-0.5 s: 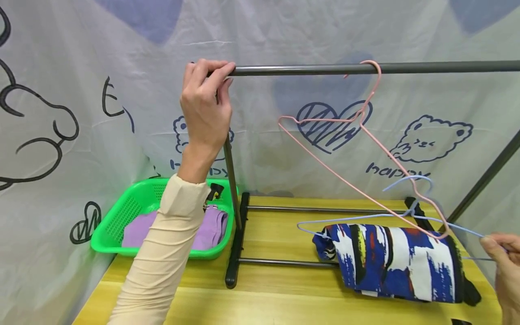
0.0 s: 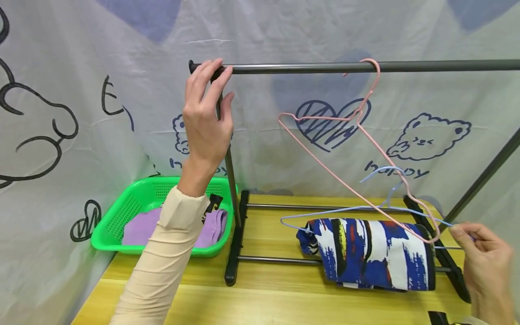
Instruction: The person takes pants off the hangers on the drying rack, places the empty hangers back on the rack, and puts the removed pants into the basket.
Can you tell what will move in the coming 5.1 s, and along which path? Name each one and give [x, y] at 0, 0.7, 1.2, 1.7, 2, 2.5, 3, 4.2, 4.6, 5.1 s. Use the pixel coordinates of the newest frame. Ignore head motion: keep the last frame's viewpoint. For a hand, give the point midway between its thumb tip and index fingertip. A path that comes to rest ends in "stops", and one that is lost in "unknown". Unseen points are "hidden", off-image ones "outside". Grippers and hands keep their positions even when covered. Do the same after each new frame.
blue, white and red patterned pants: [371, 253] [360, 243] [358, 242] [358, 245] [359, 247] [355, 243] [354, 239] [371, 240] stops
light blue wire hanger: [379, 217] [369, 206] [368, 204] [361, 206] [359, 209] [357, 208] [358, 201] [356, 198] [352, 195] [352, 195]
left hand: [232, 83] [263, 168] [298, 226] [321, 221] [322, 225] [319, 222] [323, 221] [336, 227] [338, 228] [338, 232]
right hand: [440, 223] [429, 220] [428, 219] [423, 218] [423, 218] [419, 219] [417, 217] [418, 219] [410, 218] [411, 218]

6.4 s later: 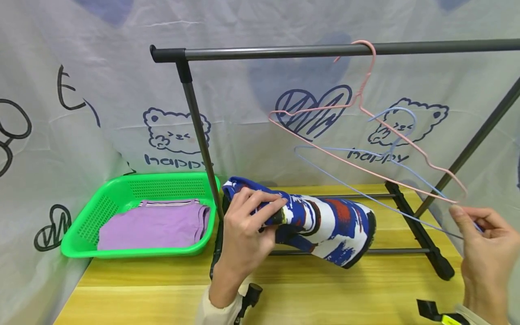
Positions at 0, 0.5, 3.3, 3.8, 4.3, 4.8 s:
blue, white and red patterned pants: [305, 223] [299, 220] [290, 220] [291, 223] stops
light blue wire hanger: [386, 176] [407, 163] [429, 131] stops
left hand: [277, 205] [273, 201] [260, 196] [260, 199] [261, 200] [265, 201]
right hand: [441, 206] [462, 207] [475, 211] [390, 211] [346, 207] [310, 213]

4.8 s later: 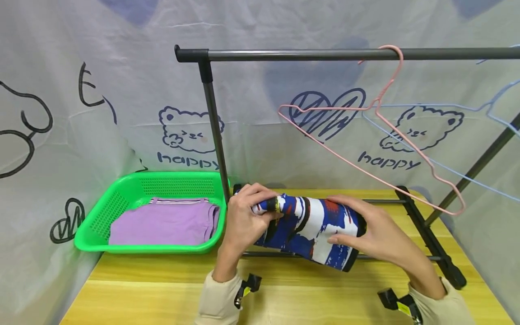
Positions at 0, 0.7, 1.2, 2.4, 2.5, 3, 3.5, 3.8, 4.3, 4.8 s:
blue, white and red patterned pants: [306, 227] [303, 222] [299, 222] [219, 214] [208, 212] [171, 198] [150, 191] [149, 190] [155, 194] [156, 207]
left hand: [278, 202] [283, 204] [278, 212] [209, 218] [196, 217] [159, 203] [143, 197] [143, 193] [146, 194] [149, 214]
right hand: [323, 216] [323, 216] [318, 216] [249, 220] [238, 218] [199, 205] [178, 191] [169, 190] [171, 192] [169, 209]

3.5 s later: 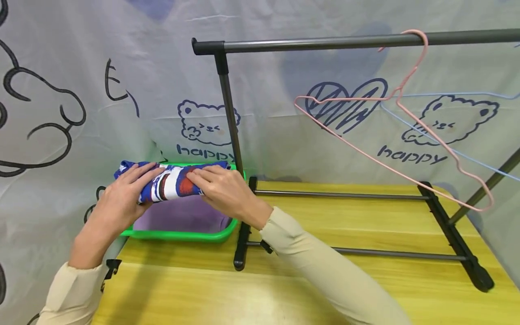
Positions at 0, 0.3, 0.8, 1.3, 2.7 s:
blue, white and red patterned pants: [169, 182] [168, 181] [173, 185] [175, 198] [179, 208]
left hand: [162, 187] [162, 184] [165, 185] [168, 204] [185, 205]
right hand: [195, 183] [186, 182] [188, 184] [187, 200] [196, 209]

